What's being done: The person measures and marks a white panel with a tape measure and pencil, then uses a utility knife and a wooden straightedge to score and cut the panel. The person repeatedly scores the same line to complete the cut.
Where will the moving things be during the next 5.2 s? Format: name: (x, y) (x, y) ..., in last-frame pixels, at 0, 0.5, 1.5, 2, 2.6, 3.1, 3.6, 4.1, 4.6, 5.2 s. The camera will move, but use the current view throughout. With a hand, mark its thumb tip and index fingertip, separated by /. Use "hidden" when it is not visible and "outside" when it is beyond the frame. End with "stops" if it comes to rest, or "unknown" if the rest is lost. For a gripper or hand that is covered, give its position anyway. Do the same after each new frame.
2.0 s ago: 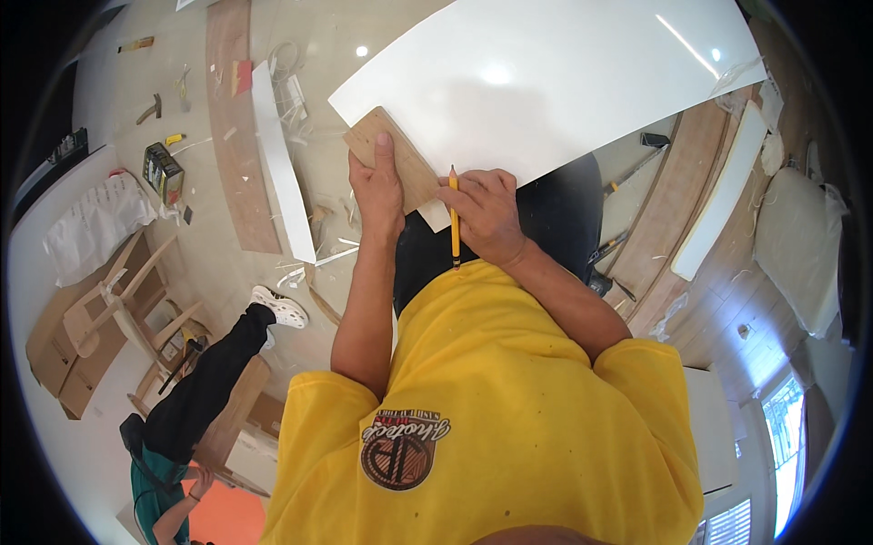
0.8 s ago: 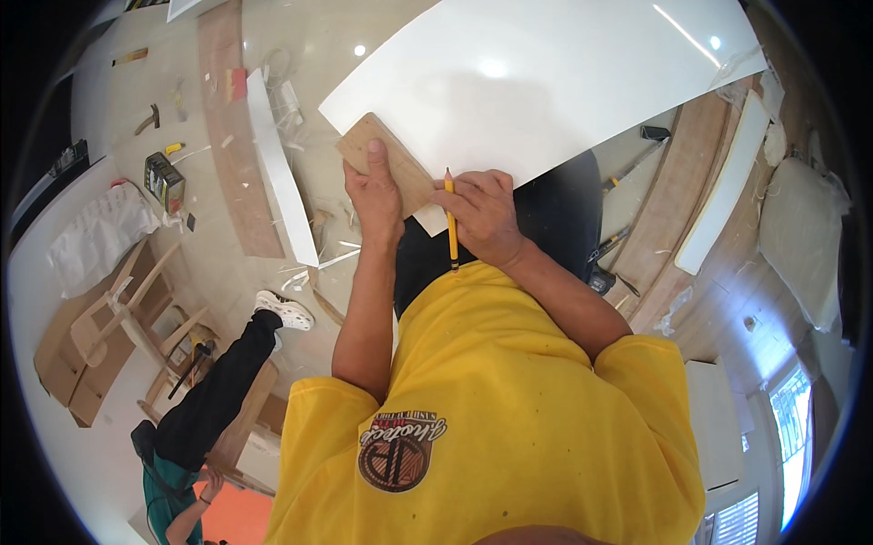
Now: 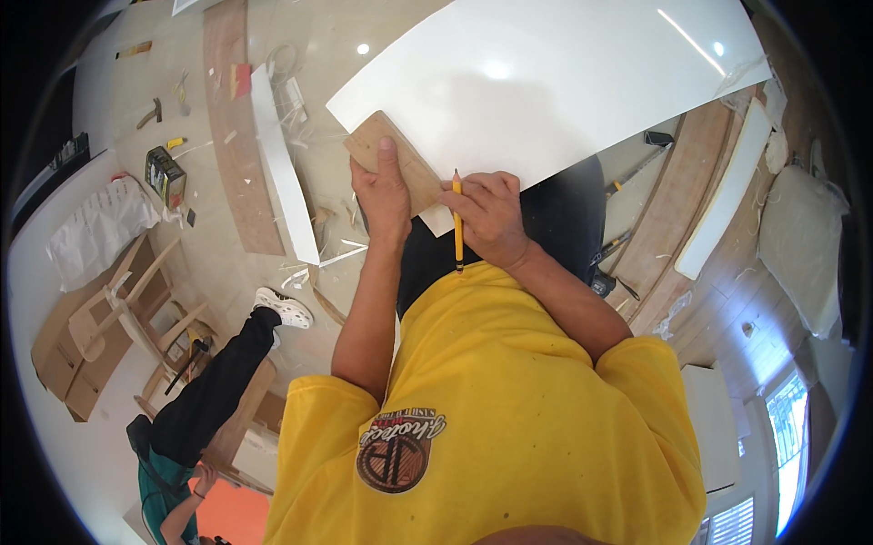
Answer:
wooden straightedge block: (394, 162) (395, 163) (395, 162) (394, 159) (376, 155) (376, 158) (396, 153) stops
large glossy white panel: (542, 91) (539, 94) (546, 89) (539, 91) (502, 69) (493, 75) (554, 74) (546, 59) (544, 67) (547, 73)
yellow pencil: (458, 221) (466, 216) (467, 223) (468, 222) (617, 242) hidden hidden hidden hidden hidden
black and yellow utility knife: (614, 247) (614, 247) (614, 247) (614, 247) (614, 247) (599, 246) (572, 216) (466, 221) (448, 182) (424, 144)
left hand: (384, 138)/(377, 134) (383, 136)/(375, 134) (381, 135)/(376, 131) (379, 134)/(373, 131) (364, 130)/(354, 131) (367, 131)/(358, 133) (385, 127)/(374, 130) (396, 124)/(376, 131) (395, 126)/(376, 135) (393, 128)/(366, 135)
right hand: (458, 201)/(443, 198) (469, 201)/(455, 191) (453, 199)/(451, 194) (450, 200)/(445, 190) (617, 236)/(624, 221) (593, 245)/(603, 248) (575, 205)/(556, 184) (482, 203)/(467, 172) (463, 179)/(451, 156) (433, 156)/(451, 152)

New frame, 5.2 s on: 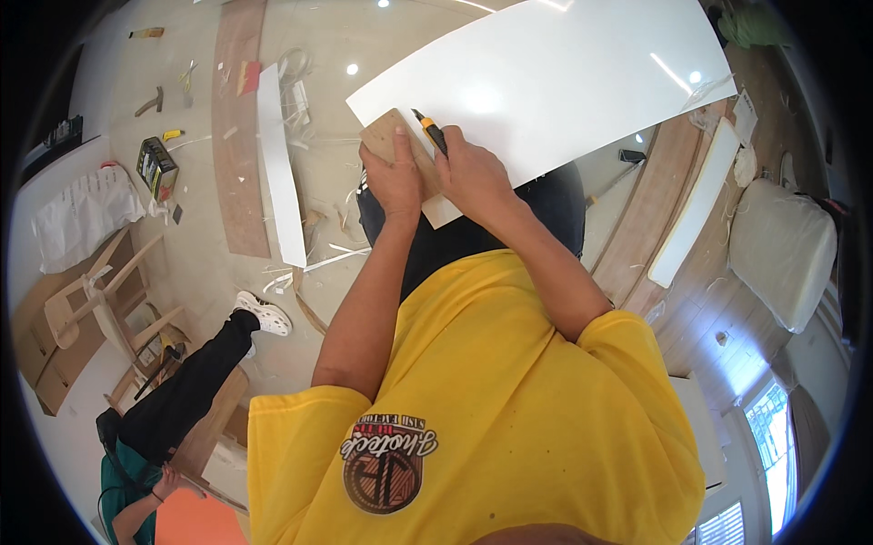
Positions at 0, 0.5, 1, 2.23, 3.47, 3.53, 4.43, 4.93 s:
black and yellow utility knife: (436, 138) (420, 130) (436, 155) (418, 129) (419, 133) (419, 135) (434, 139) (417, 129)
right hand: (436, 155)/(452, 154) (426, 146)/(441, 145) (446, 175)/(459, 172) (423, 144)/(440, 142) (421, 153)/(439, 149) (423, 155)/(440, 149) (433, 157)/(451, 158) (428, 148)/(441, 144)

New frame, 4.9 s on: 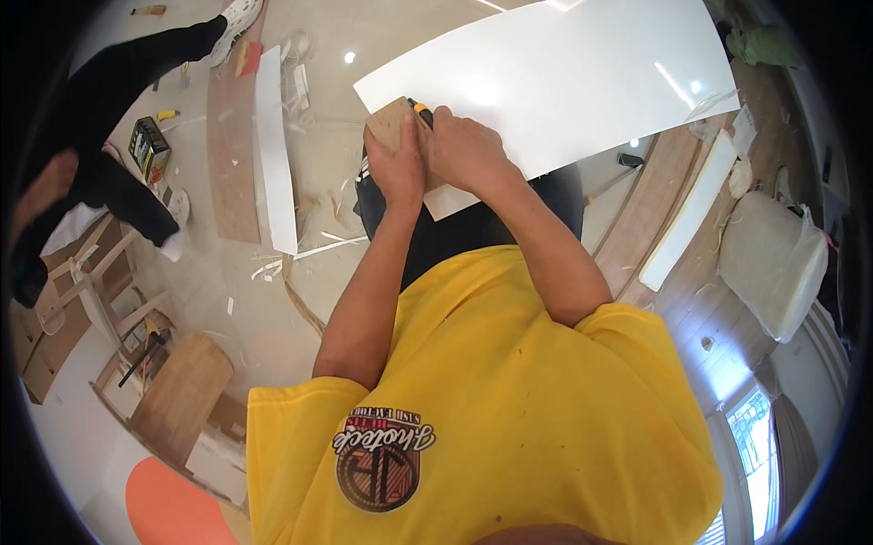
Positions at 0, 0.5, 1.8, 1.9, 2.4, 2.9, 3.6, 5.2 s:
black and yellow utility knife: (427, 117) (465, 168) (462, 158) (449, 125) (429, 117) (445, 148) (429, 118) (458, 179)
right hand: (432, 138)/(445, 135) (466, 185)/(481, 185) (458, 173)/(474, 176) (447, 149)/(463, 152) (432, 136)/(447, 137) (452, 169)/(461, 163) (431, 133)/(447, 136) (464, 198)/(475, 195)

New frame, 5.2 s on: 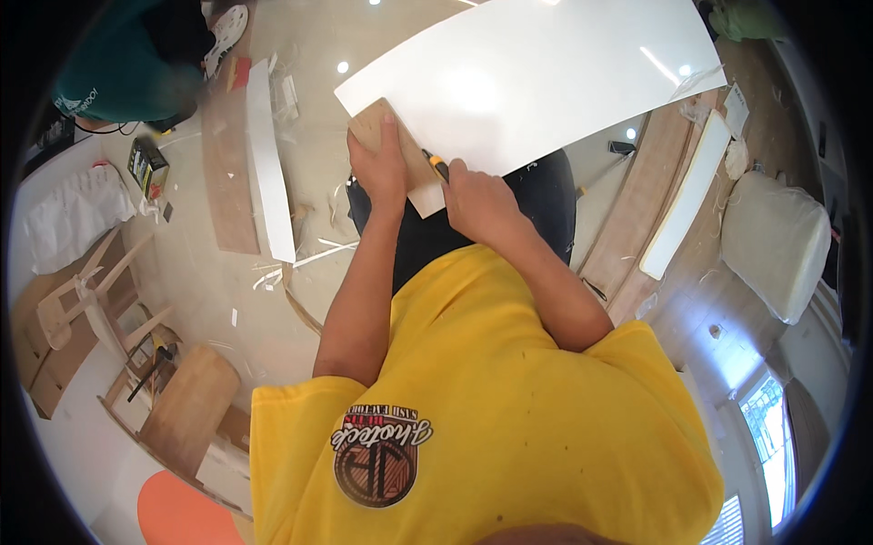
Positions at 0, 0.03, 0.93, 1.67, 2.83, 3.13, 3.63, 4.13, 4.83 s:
wooden straightedge block: (391, 146) (391, 146) (392, 137) (390, 138) (378, 58) (398, 80) (456, 123) (477, 149) (438, 167)
large glossy white panel: (529, 82) (530, 81) (530, 75) (531, 74) (538, 56) (551, 62) (544, 27) (563, 29) (551, 68)
black and yellow utility knife: (442, 169) (442, 171) (451, 168) (450, 170) (576, 156) (591, 146) (622, 39) (685, 204) (576, 268)
left hand: (389, 115)/(365, 116) (389, 115)/(365, 117) (387, 110)/(366, 113) (386, 111)/(366, 113) (380, 17)/(372, 32) (392, 35)/(384, 54) (428, 86)/(439, 91) (446, 112)/(452, 113) (401, 128)/(424, 125)
right hand: (449, 187)/(460, 184) (451, 191)/(460, 186) (449, 186)/(465, 186) (457, 194)/(463, 189) (529, 126)/(554, 126) (546, 121)/(578, 118) (583, 42)/(599, 34) (625, 178)/(631, 180) (548, 255)/(558, 258)

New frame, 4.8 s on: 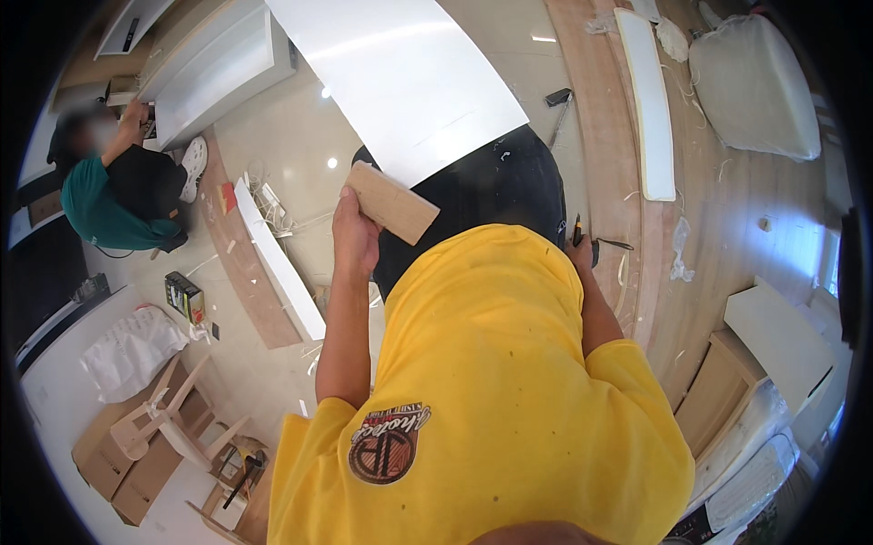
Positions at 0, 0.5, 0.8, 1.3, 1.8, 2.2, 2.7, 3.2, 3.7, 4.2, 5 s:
wooden straightedge block: (391, 203) (327, 245) (325, 267) (359, 255) (304, 231) (311, 194) (350, 177) (354, 164) (379, 136) (390, 128) (415, 124)
large glossy white panel: (396, 68) (396, 68) (396, 68) (396, 68) (396, 68) (396, 68) (396, 68) (396, 68) (396, 68) (420, 67) (429, 64)
black and yellow utility knife: (577, 234) (582, 217) (571, 202) (571, 202) (571, 202) (571, 202) (572, 198) (572, 200) (581, 189) (536, 118) (502, 103)
black tape measure: (592, 253) (592, 253) (591, 248) (593, 230) (582, 245) (574, 244) (583, 239) stops
left hand: (342, 186)/(365, 176) (298, 238)/(313, 228) (308, 254)/(319, 250) (340, 236)/(334, 237) (275, 222)/(272, 221) (283, 178)/(295, 170) (319, 151)/(327, 148) (321, 138)/(329, 138) (362, 120)/(320, 125) (389, 111)/(374, 109) (410, 109)/(378, 108)
right hand: (564, 243)/(576, 241) (565, 228)/(579, 221) (585, 254)/(599, 244) (578, 243)/(597, 232) (575, 241)/(588, 234) (567, 233)/(573, 232) (557, 213)/(562, 213) (558, 214)/(575, 215) (571, 206)/(580, 207) (519, 116)/(527, 119) (476, 162)/(478, 158)

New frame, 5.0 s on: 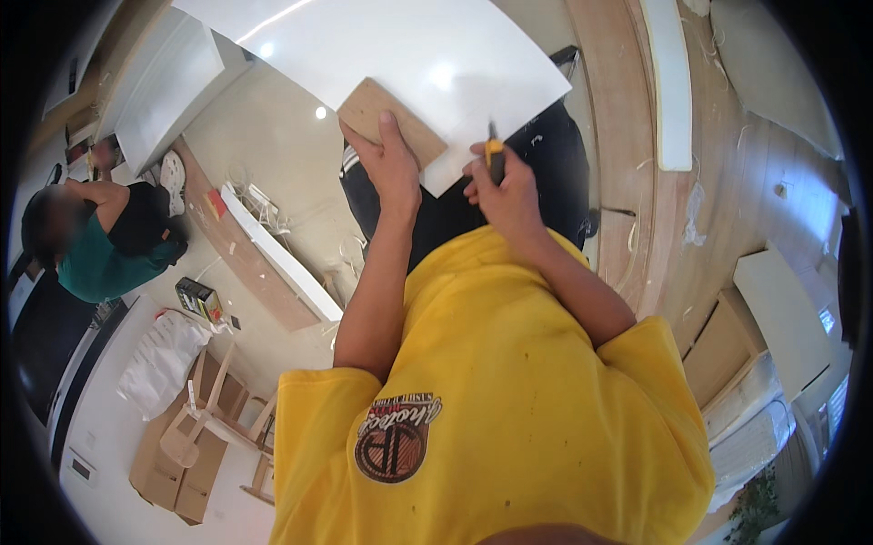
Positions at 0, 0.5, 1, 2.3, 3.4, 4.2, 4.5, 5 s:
large glossy white panel: (396, 61) (391, 60) (394, 59) (389, 60) (382, 52) (375, 47) stops
black and yellow utility knife: (495, 159) (481, 137) (472, 127) (470, 124) (467, 123) (356, 79) (349, 78) (383, 102)
left hand: (382, 114)/(346, 111) (371, 114)/(331, 123) (371, 99)/(326, 109) stops
right hand: (468, 168)/(470, 157) (445, 159)/(458, 144) (443, 149)/(455, 139) (441, 150)/(457, 136) (450, 138)/(462, 133) (399, 110)/(415, 105) (397, 110)/(412, 105) (435, 138)/(443, 131)

